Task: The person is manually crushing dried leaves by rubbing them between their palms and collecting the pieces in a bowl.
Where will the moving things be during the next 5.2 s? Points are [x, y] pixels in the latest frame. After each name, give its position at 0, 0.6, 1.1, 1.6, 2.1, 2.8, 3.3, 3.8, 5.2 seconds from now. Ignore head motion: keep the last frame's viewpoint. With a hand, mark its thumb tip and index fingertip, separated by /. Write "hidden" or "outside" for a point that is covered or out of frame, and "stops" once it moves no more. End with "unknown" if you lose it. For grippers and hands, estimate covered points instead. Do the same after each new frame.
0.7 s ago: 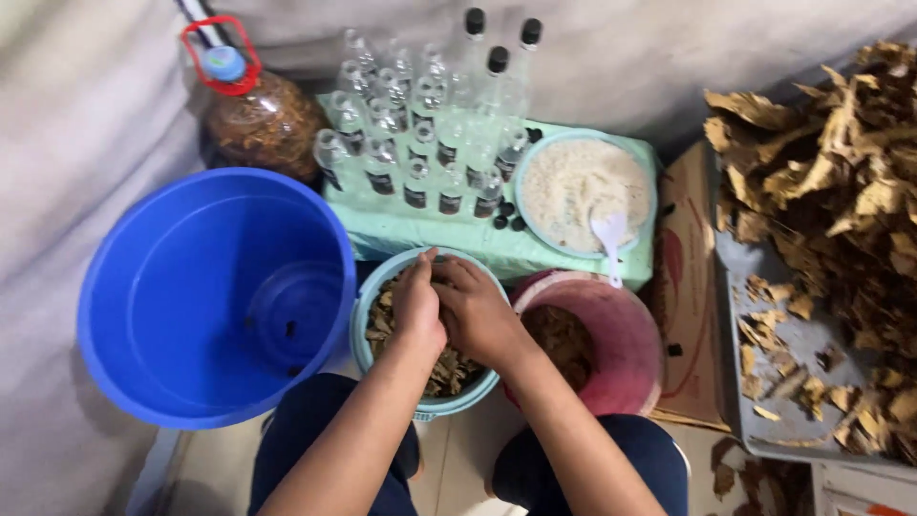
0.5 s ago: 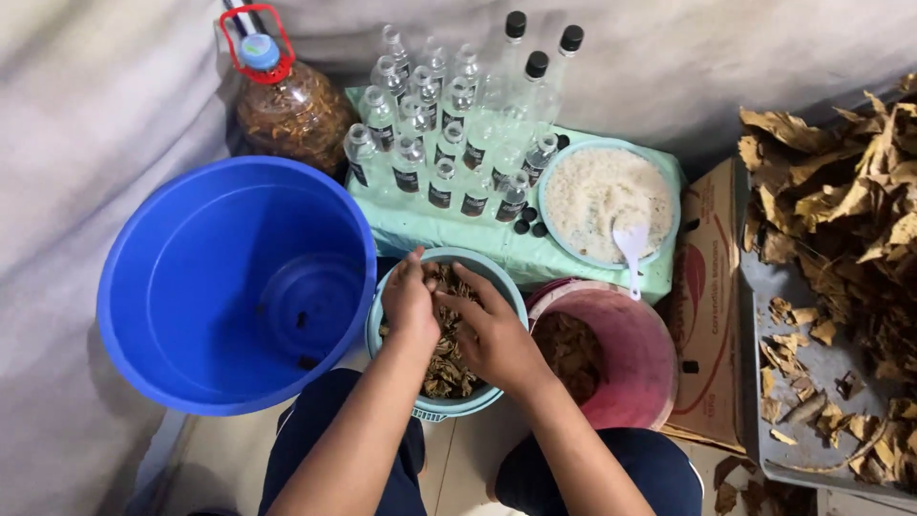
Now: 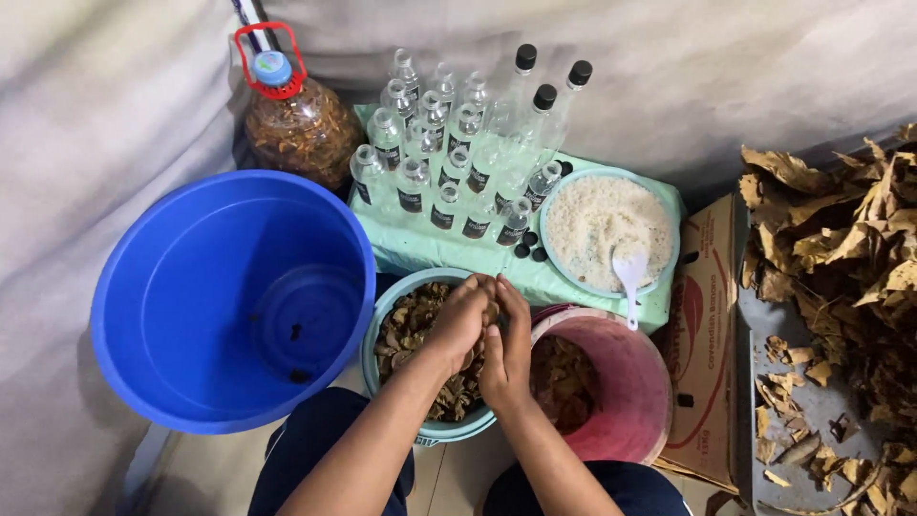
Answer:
left hand: [490, 289]/[492, 295] [500, 305]/[504, 264] [506, 286]/[506, 263] [444, 258]/[468, 251] [434, 269]/[449, 255] [450, 281]/[470, 278] [435, 281]/[464, 289] [468, 282]/[476, 291] [636, 362]/[645, 368]
right hand: [501, 322]/[495, 284] [493, 305]/[483, 272] [489, 316]/[467, 278] [481, 303]/[470, 267] [492, 292]/[471, 263] [494, 310]/[478, 312] [469, 324]/[459, 285] [491, 291]/[477, 258] outside

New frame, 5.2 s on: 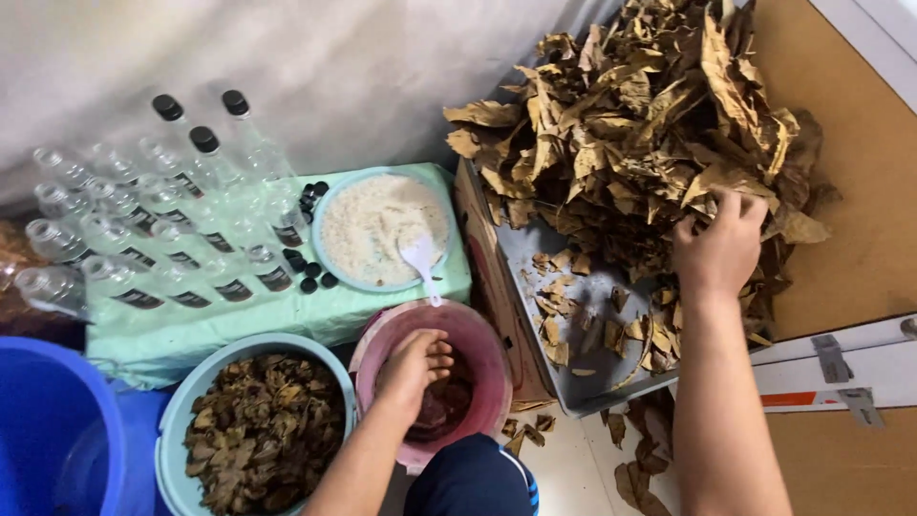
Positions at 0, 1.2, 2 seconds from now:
dried brown leaf piece: [702, 208] [462, 319] [473, 354]
left hand: [431, 335]/[443, 336] [456, 307]/[473, 312] [475, 342]/[482, 331]
right hand: [680, 221]/[709, 199] [632, 257]/[631, 258] [711, 210]/[717, 202]

